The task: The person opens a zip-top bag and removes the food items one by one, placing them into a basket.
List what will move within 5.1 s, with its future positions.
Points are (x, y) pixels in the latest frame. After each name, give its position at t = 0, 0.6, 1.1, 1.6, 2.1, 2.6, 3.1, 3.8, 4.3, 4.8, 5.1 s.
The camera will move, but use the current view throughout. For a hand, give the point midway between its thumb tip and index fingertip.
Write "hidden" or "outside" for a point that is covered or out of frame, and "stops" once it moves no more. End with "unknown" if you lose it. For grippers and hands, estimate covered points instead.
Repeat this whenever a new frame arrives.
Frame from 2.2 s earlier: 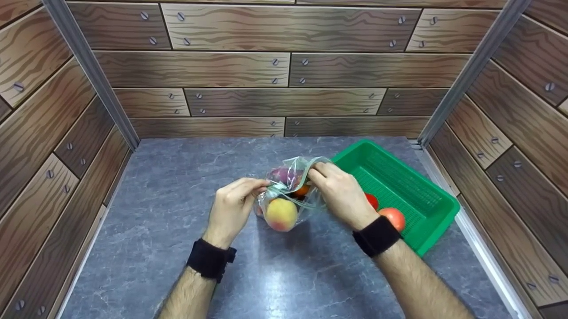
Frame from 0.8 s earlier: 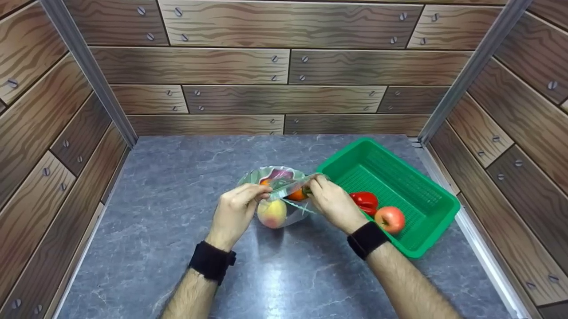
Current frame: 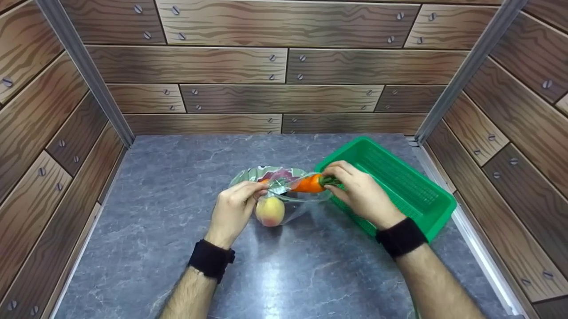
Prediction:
orange carrot with green top: (310, 184) (333, 177) (353, 170) (369, 160) (380, 169) (375, 180) (375, 189) (379, 195) (388, 204) stops
right hand: (331, 186) (359, 183) (386, 174) (403, 166) (406, 172) (400, 183) (404, 200) (407, 205) (376, 191) (341, 200) (334, 200)

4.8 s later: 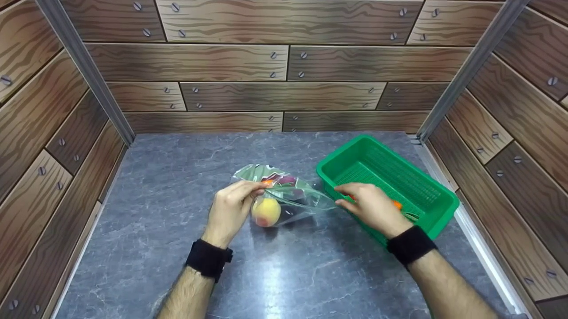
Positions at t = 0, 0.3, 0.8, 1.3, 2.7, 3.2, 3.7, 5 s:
clear zip-top bag: (284, 194) (285, 194) (291, 192) (294, 193) (296, 191) (291, 190) (289, 191) (296, 193)
orange carrot with green top: (267, 183) (267, 183) (267, 183) (267, 183) (267, 183) (267, 183) (288, 189) (313, 186)
left hand: (274, 192) (273, 194) (281, 198) (291, 201) (297, 173) stops
right hand: (343, 199) (335, 198) (341, 183) (340, 183) (314, 192) (303, 190) (298, 192) (326, 184)

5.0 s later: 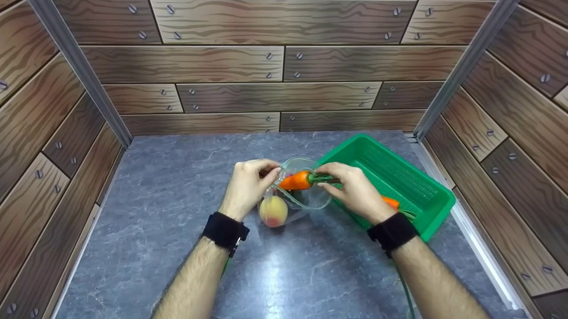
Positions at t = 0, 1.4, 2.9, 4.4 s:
orange carrot with green top: (298, 181) (336, 166) (370, 169) (370, 182)
right hand: (323, 184) (374, 167) (401, 172) (403, 190)

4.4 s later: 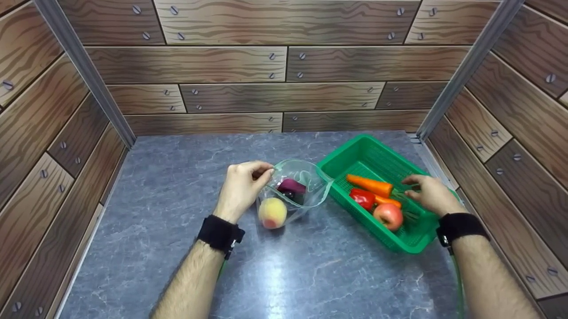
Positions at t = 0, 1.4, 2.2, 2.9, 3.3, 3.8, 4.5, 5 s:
clear zip-top bag: (293, 191) (293, 192) (291, 193) (286, 194) (282, 192) (278, 190) stops
left hand: (283, 174) (283, 175) (283, 175) (283, 176) (283, 179) (280, 183) (277, 186) (277, 187)
right hand: (406, 191) (352, 173) (319, 186) (297, 200) (290, 208) (289, 217) (284, 219) (280, 219)

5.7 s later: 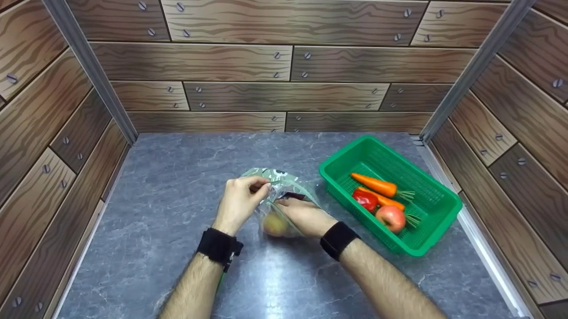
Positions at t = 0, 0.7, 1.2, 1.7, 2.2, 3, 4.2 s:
clear zip-top bag: (280, 191) (281, 192) (280, 192) (280, 197) (283, 201) (289, 200) (289, 199)
yellow peach: (276, 222) (281, 219) (291, 209) (301, 200) (308, 190) (326, 168) (363, 164)
right hand: (282, 218) (291, 209) (301, 210) (310, 203) (317, 194) (336, 174) (372, 170)

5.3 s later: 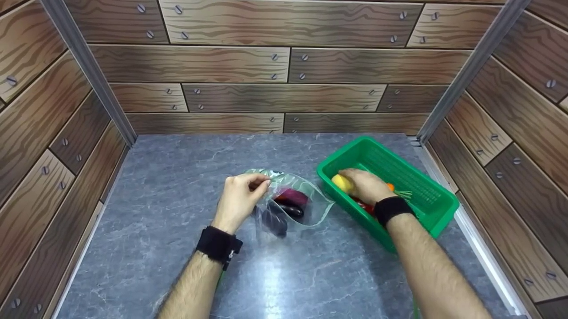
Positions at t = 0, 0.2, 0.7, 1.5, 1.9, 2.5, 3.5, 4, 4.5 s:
clear zip-top bag: (286, 199) (287, 199) (287, 199) (287, 200) (286, 200) (283, 200) (279, 198) (277, 199) (274, 205)
yellow peach: (343, 183) (345, 184) (349, 179) (355, 179) stops
right hand: (349, 185) (351, 185) (347, 176) (329, 177) (317, 189) (307, 200) (300, 212) (304, 208) (297, 209)

